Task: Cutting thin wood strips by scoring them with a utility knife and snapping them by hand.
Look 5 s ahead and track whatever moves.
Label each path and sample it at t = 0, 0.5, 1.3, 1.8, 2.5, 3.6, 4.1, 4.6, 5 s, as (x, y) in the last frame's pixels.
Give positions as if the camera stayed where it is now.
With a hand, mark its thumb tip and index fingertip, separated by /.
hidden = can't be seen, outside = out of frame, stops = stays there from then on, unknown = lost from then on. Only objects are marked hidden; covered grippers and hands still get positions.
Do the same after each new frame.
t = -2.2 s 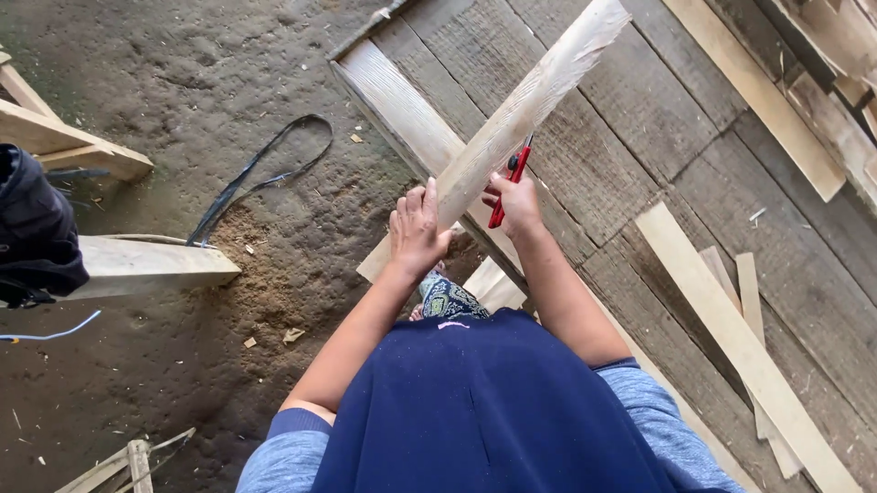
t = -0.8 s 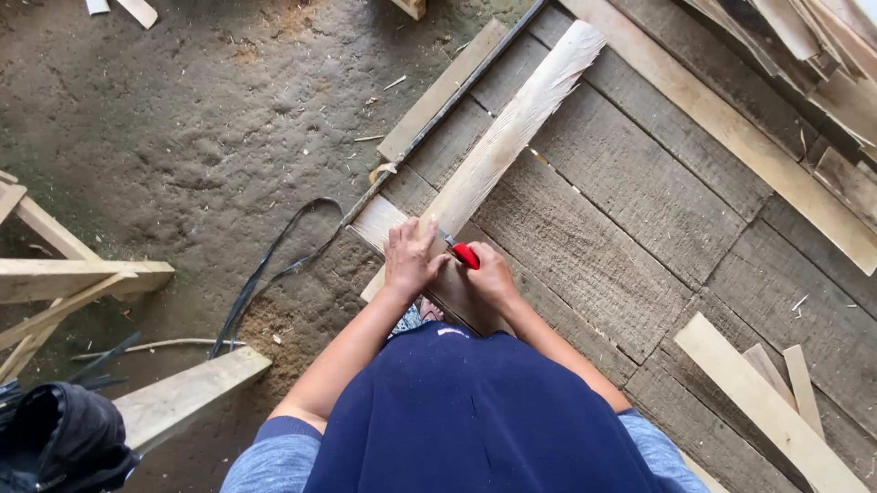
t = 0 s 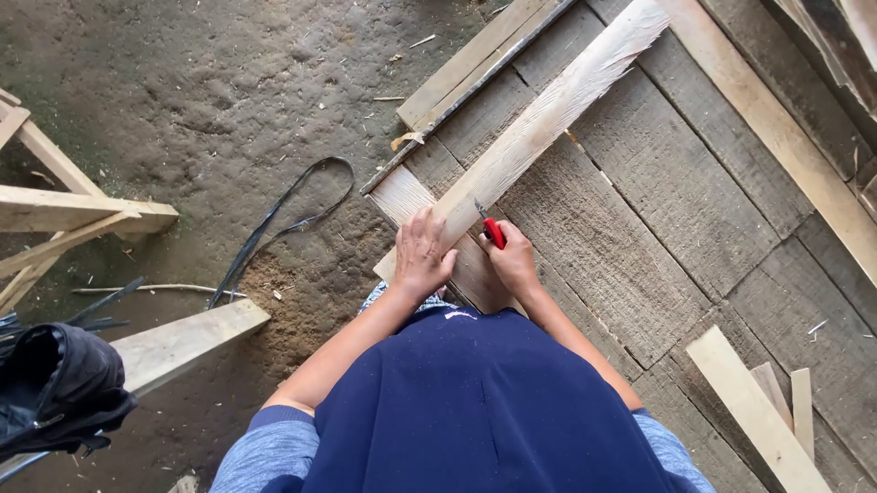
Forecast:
red utility knife: (493, 233) (485, 230) (468, 228) (473, 218) (486, 226) (499, 201) (477, 209) (483, 205) (521, 185)
left hand: (455, 254)/(444, 219) (451, 249)/(450, 221) (433, 266)/(443, 233) (435, 263)/(447, 226) (439, 256)/(448, 222) (447, 248)/(455, 223) (444, 254)/(454, 222) (448, 248)/(458, 221) (408, 221)/(424, 191)
right hand: (480, 241)/(486, 233) (474, 240)/(477, 221) (456, 240)/(466, 212) (461, 221)/(469, 212) (473, 249)/(485, 228) (487, 208)/(498, 197) (470, 218)/(479, 212) (474, 215)/(483, 207) (503, 199)/(517, 185)

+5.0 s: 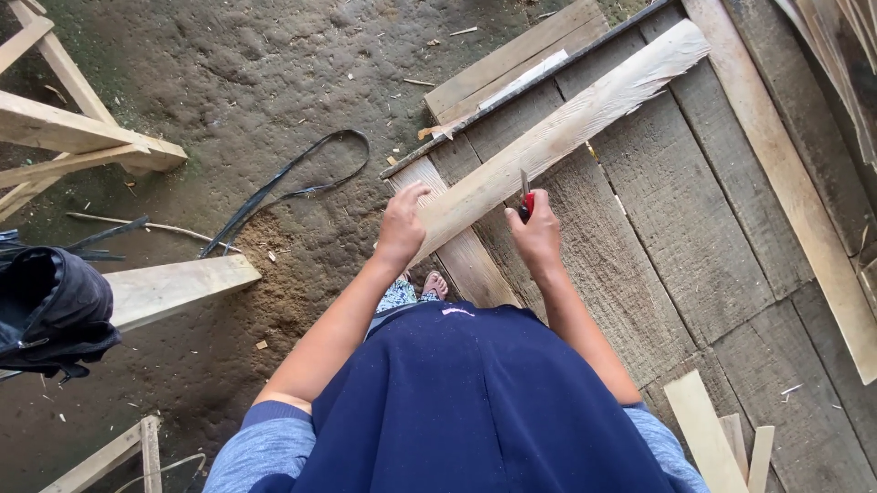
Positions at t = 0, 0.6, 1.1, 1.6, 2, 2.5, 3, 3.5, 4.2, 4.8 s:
thin pale wood strip with a splintered edge: (543, 145) (545, 147) (532, 198) (701, 97) (701, 101) (554, 157) (554, 155) (559, 149) (547, 154) (546, 154)
red utility knife: (528, 204) (521, 210) (554, 200) (739, 183) (651, 187) (573, 199) (572, 201) (531, 220) (497, 235) (475, 224)
left hand: (408, 215)/(430, 189) (454, 222)/(443, 196) (424, 189)/(440, 184) (491, 223)/(515, 192) (524, 264)/(527, 184) (474, 242)/(472, 192) (475, 236)/(474, 185) (462, 241)/(464, 213) (445, 242)/(456, 220) (444, 242)/(456, 221)
right hand: (507, 214)/(524, 203) (505, 223)/(517, 212) (549, 201)/(547, 174) (694, 167)/(746, 138) (649, 153)/(681, 148) (555, 178)/(588, 164) (556, 182)/(587, 164) (507, 224)/(515, 214) (485, 240)/(480, 200) (462, 215)/(471, 224)

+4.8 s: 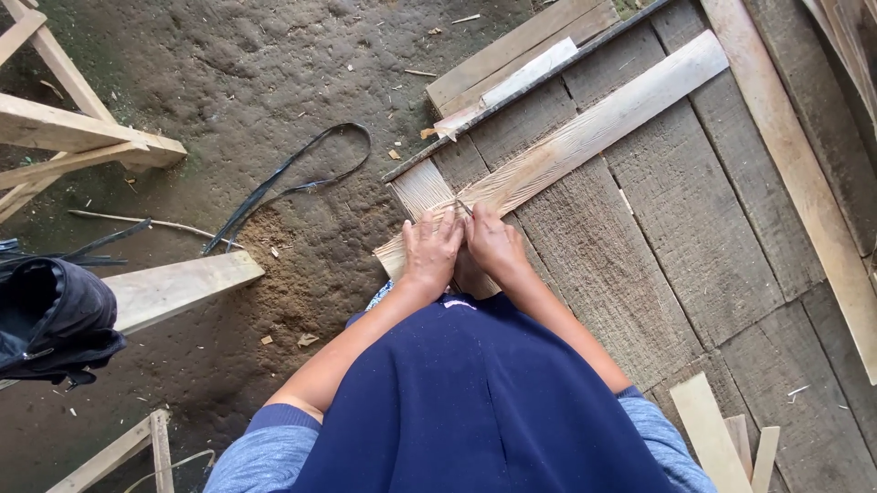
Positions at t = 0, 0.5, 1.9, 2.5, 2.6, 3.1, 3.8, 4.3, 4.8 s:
right hand: (467, 221)/(477, 228) (464, 221)/(475, 219) (468, 220)/(476, 217) (465, 220)/(478, 219) (473, 221)/(481, 222) (492, 254)/(500, 258) (470, 219)/(477, 222) (470, 217)/(476, 218) (472, 220)/(479, 225)

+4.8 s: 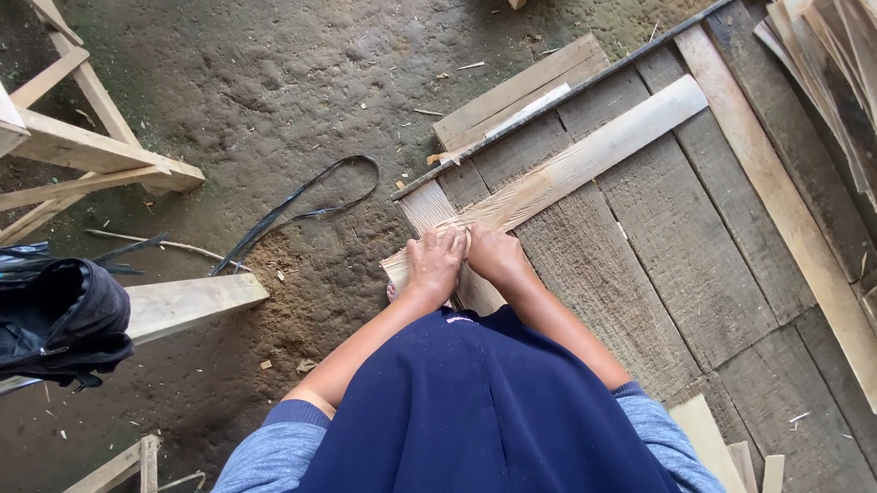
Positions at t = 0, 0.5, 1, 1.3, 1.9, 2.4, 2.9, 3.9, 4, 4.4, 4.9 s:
thin pale wood strip with a splintered edge: (548, 182) (545, 181) (537, 180) (502, 182) (591, 285) (586, 297) stops
red utility knife: (490, 256) (492, 262) (500, 275) (504, 289) (519, 317) (519, 284) (517, 289) (502, 320) (510, 302) (518, 283) (513, 293)
left hand: (448, 266)/(462, 242) (453, 263)/(459, 242) (452, 260)/(454, 234) (417, 253)/(424, 219) (495, 259)/(516, 222) (492, 270)/(507, 228) (488, 270)/(507, 225) (492, 271)/(509, 228) stops
right hand: (474, 238)/(481, 244) (487, 255)/(489, 259) (491, 270)/(495, 272) (494, 274)/(497, 279) (516, 295)/(535, 288) (517, 262)/(523, 264) (518, 259)/(522, 261) (494, 305)/(499, 307) (507, 285)/(511, 289) (517, 260)/(523, 264) (514, 257)/(521, 261)

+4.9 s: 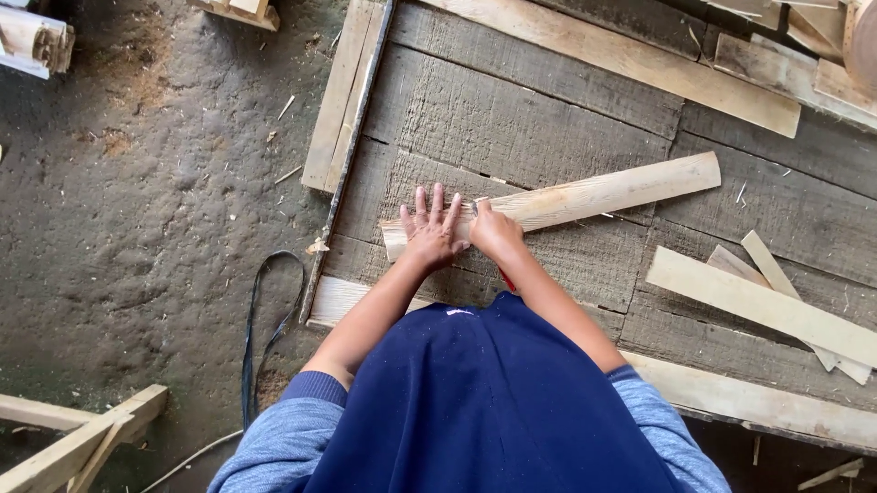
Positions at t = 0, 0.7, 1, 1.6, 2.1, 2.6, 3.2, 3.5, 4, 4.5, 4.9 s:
thin pale wood strip with a splintered edge: (554, 204) (555, 206) (551, 205) (554, 208) (553, 208) (554, 212) (555, 211) (554, 212) (550, 212) (554, 228) (576, 221)
red utility knife: (495, 249) (499, 265) (498, 272) (487, 236) (494, 252) (504, 281) (497, 248) (495, 251) (512, 291) (533, 307) (548, 304)
left hand: (465, 243)/(456, 198) (468, 242)/(456, 198) (466, 240)/(454, 199) (463, 245)/(453, 199) (467, 243)/(455, 198) (465, 248)/(454, 203) (464, 247)/(453, 201) (464, 246)/(453, 200) (464, 246)/(454, 200) (469, 242)/(472, 224) (522, 251)/(522, 233)
right hand: (473, 221)/(482, 218) (488, 255)/(490, 251) (489, 264)/(493, 261) (472, 224)/(480, 221) (478, 242)/(488, 238) (491, 272)/(497, 266) (476, 226)/(483, 222) (475, 238)/(484, 233) (497, 283)/(500, 279) (539, 233)/(544, 247) (575, 224)/(567, 209)

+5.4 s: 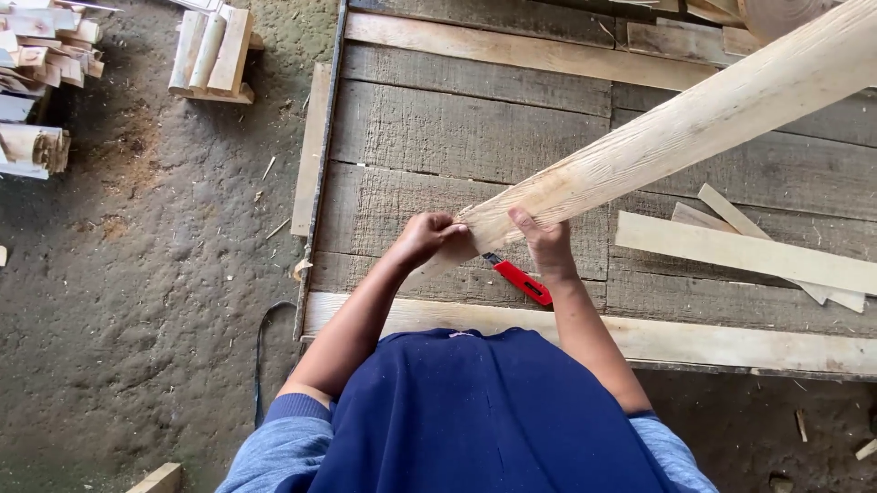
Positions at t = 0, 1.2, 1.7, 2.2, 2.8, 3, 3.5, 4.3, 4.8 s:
thin pale wood strip with a splintered edge: (623, 160) (515, 198) stops
red utility knife: (521, 279) (518, 282) (467, 240) (454, 241) (458, 255) (466, 270) (452, 246) (458, 246) (475, 273)
left hand: (465, 230)/(456, 239) (444, 236)/(442, 217) (442, 256)/(417, 212) (440, 255)/(426, 214) stops
right hand: (509, 215)/(532, 189) (509, 288)/(510, 267) (451, 241)/(462, 238) (439, 240)/(456, 237) (445, 254)/(461, 249) (452, 271)/(469, 266) (437, 243)/(456, 239) (441, 240)/(457, 237) (462, 275)/(476, 268)

